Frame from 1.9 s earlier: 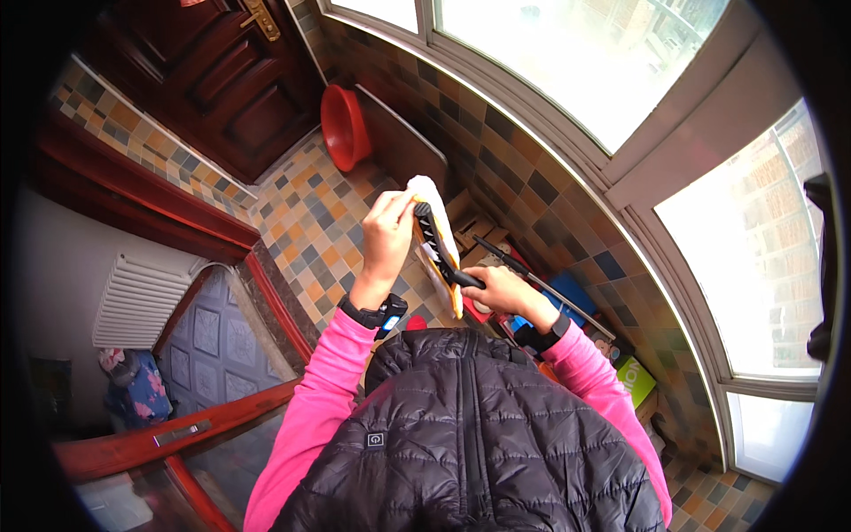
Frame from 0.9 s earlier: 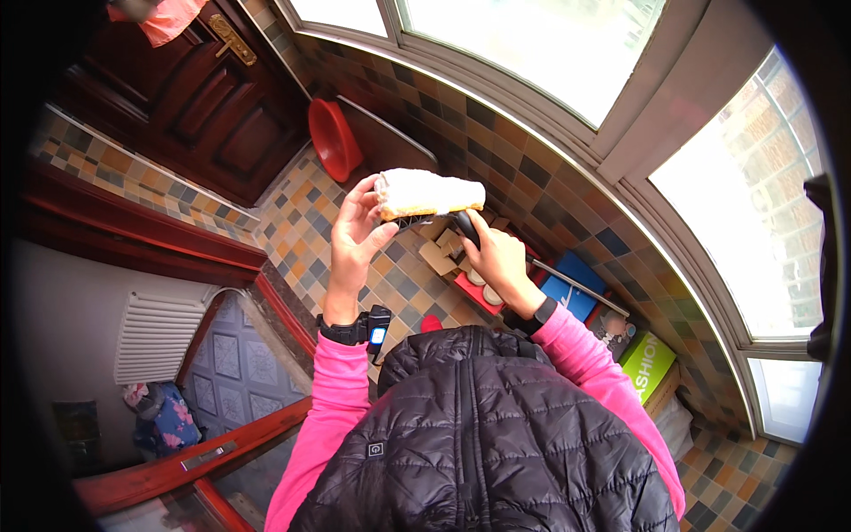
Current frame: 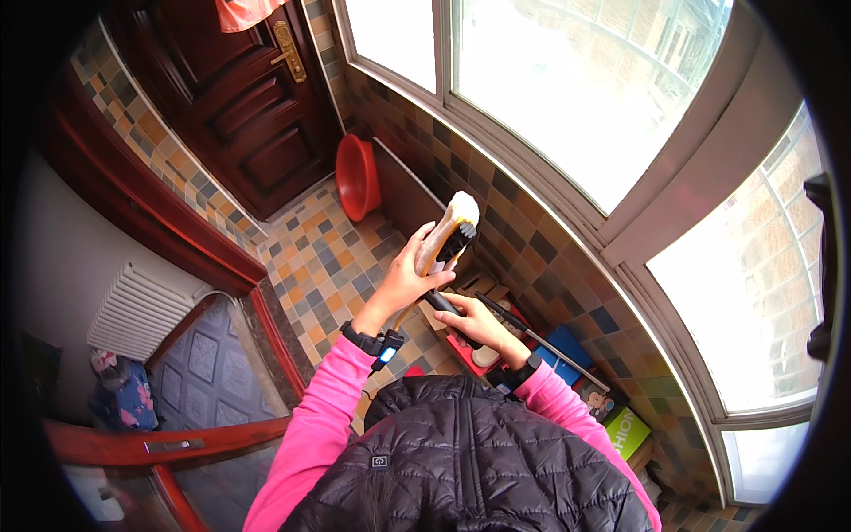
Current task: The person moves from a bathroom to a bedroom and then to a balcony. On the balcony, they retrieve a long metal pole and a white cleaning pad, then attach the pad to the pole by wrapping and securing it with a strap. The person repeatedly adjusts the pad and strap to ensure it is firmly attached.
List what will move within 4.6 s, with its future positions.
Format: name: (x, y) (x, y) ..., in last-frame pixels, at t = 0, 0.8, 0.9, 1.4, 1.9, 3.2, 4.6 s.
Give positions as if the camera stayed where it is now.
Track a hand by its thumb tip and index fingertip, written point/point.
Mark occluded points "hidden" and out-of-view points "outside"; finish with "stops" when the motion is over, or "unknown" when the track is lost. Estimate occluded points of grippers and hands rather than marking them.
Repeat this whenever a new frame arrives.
black T-shaped window washer head with white and yellow pad: (447, 243) (449, 269) (448, 271) (450, 267) (465, 260) (413, 282) (376, 290)
left hand: (448, 279)/(433, 225) (449, 295)/(453, 251) (445, 298)/(452, 254) (451, 291)/(449, 237) (453, 283)/(477, 242) (471, 298)/(501, 282) (297, 249)/(301, 265)
right hand: (437, 314)/(432, 297) (472, 245)/(476, 205) (478, 243)/(477, 208) (493, 243)/(486, 235) (506, 238)/(497, 224) (516, 288)/(511, 271) (481, 324)/(479, 290)

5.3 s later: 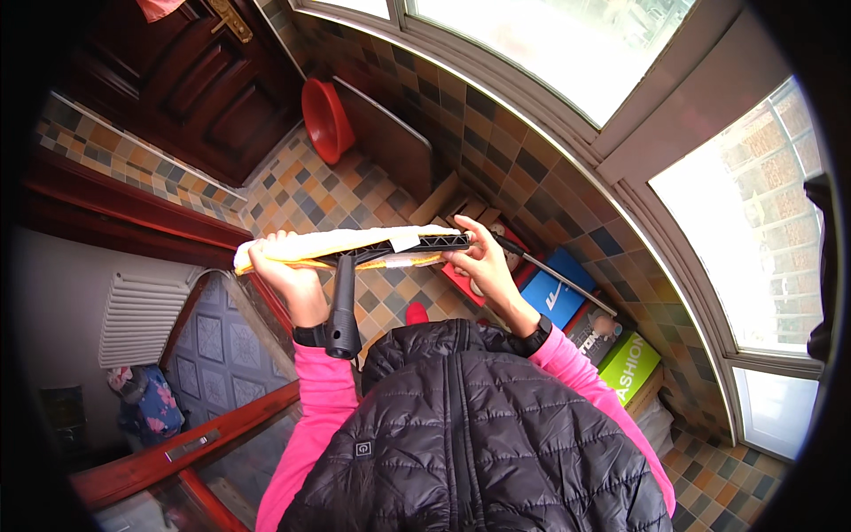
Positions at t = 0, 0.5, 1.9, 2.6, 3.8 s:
black T-shaped window washer head with white and yellow pad: (352, 247) (356, 250) (353, 252) (381, 230) (445, 192)
left hand: (261, 236)/(271, 250) (266, 250)/(274, 260) (260, 247)/(261, 256) (294, 245)/(296, 251) (432, 202)/(424, 187)
right hand: (447, 256)/(453, 219) (455, 237)/(452, 224) (468, 252)/(460, 228) (482, 206)/(477, 183) (429, 181)/(438, 154)

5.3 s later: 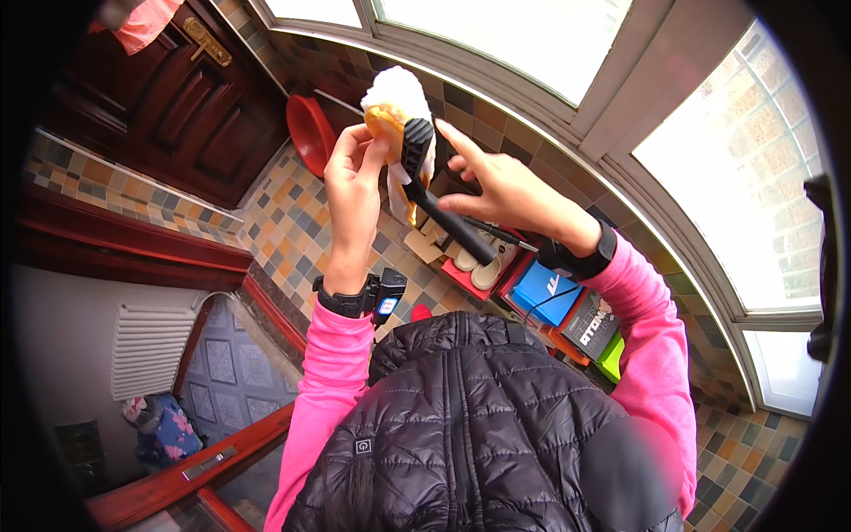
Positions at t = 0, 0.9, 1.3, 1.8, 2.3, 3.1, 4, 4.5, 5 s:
black T-shaped window washer head with white and yellow pad: (404, 144) (484, 130) (487, 138) (496, 153) (505, 152) (494, 153) (445, 150) (437, 148) (432, 145)
left hand: (382, 134)/(385, 128) (371, 194)/(393, 194) (370, 195)/(389, 186) (365, 193)/(386, 185) (386, 208)/(397, 189) (370, 208)/(375, 190) (431, 138)/(443, 113) (404, 139)/(410, 114) (387, 150)/(378, 117)
right hand: (442, 209)/(442, 126) (507, 189)/(474, 210) (517, 198)/(485, 220) (537, 205)/(506, 227) (549, 205)/(517, 223) (512, 217)/(476, 242) (464, 238)/(452, 258) (474, 229)/(476, 244) (479, 215)/(485, 232)

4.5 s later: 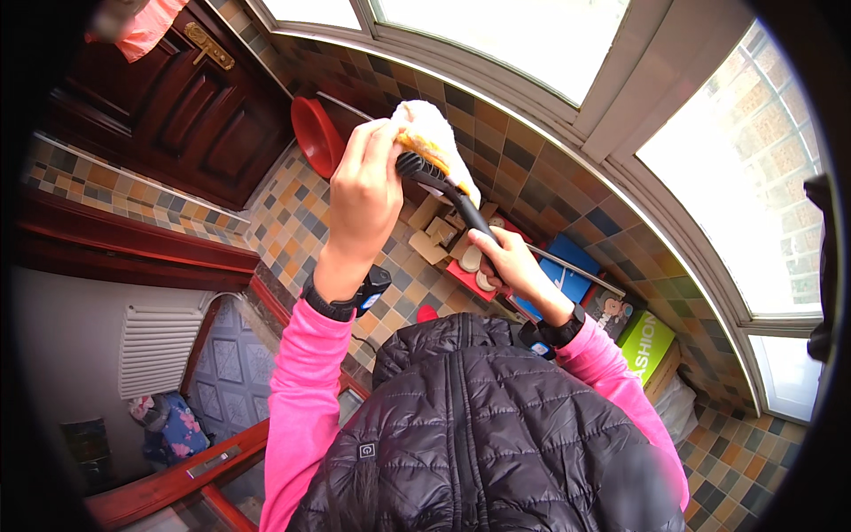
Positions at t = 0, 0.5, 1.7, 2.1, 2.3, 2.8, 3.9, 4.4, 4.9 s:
black T-shaped window washer head with white and yellow pad: (431, 154) (425, 152) (414, 157) (415, 162) (416, 163) (411, 153) (411, 188) (416, 188) (419, 195)
left hand: (396, 147)/(400, 122) (376, 160)/(365, 127) (392, 166)/(383, 114) (386, 185)/(377, 134) (384, 179)/(375, 137) (409, 165)/(386, 124) (413, 200)/(403, 159) (411, 196)/(397, 160) (437, 222)/(411, 183)
right hand: (471, 235)/(475, 250) (476, 221)/(483, 238) (445, 240)/(447, 253) (454, 237)/(460, 251) (456, 236)/(463, 251) (437, 242)/(437, 253) (427, 182)/(405, 158) (429, 176)/(420, 158) (438, 187)/(428, 171)

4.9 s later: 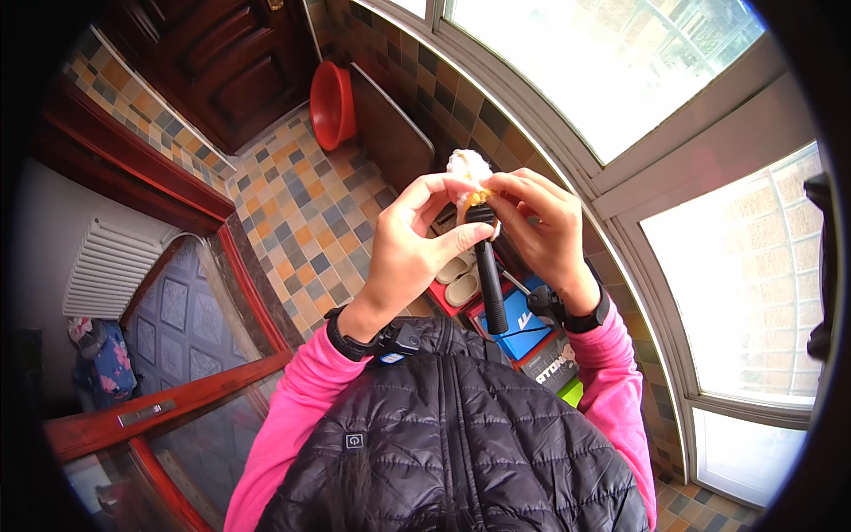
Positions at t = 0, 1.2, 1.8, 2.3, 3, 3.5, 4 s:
black T-shaped window washer head with white and yellow pad: (475, 202) (473, 217) (475, 189) (473, 189) (478, 184) (483, 174) (479, 181)
left hand: (486, 233)/(472, 188) (494, 240)/(461, 206) (478, 223)/(458, 201) (479, 211)/(462, 201) (481, 208)/(466, 202) (484, 198)/(463, 185) (484, 200)/(465, 176)
right hand: (491, 200)/(489, 183) (497, 216)/(495, 201) (492, 197)/(499, 187) (494, 194)/(501, 186) (499, 193)/(504, 183) (498, 179)/(501, 173) (493, 188)/(498, 178)

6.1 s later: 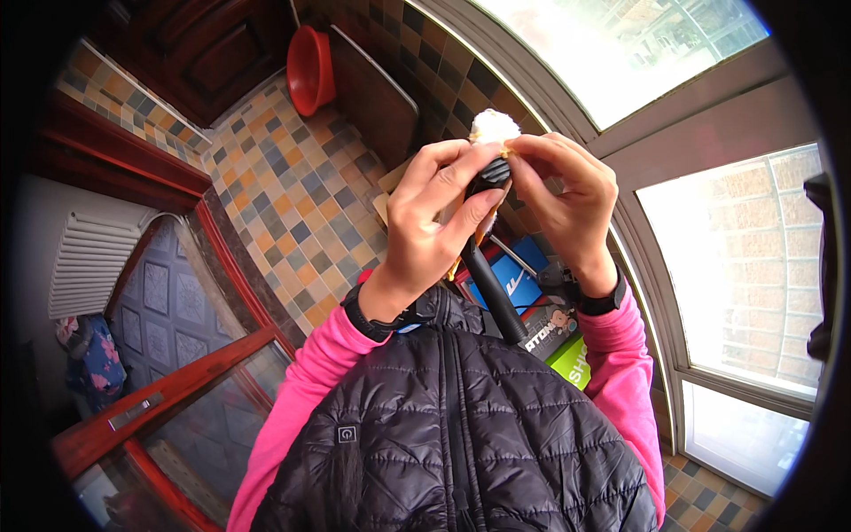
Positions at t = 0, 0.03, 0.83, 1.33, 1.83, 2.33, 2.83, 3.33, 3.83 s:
black T-shaped window washer head with white and yellow pad: (491, 168) (487, 171) (481, 186) (474, 186) (449, 156) (466, 178) (464, 170) (467, 154) (482, 133)
left hand: (494, 190)/(487, 139) (495, 192)/(482, 138) (492, 215)/(476, 163) (484, 208)/(473, 165) (463, 179)/(444, 140) (462, 198)/(459, 159) (459, 193)/(456, 157) (469, 181)/(463, 147) (482, 159)/(481, 118)
right hand: (509, 158)/(509, 141) (510, 159)/(510, 143) (506, 175)/(495, 152) (494, 198)/(482, 160) (498, 189)/(497, 149) (472, 210)/(476, 175) (467, 196)/(473, 172) (471, 193)/(480, 160) (480, 162)/(484, 120)

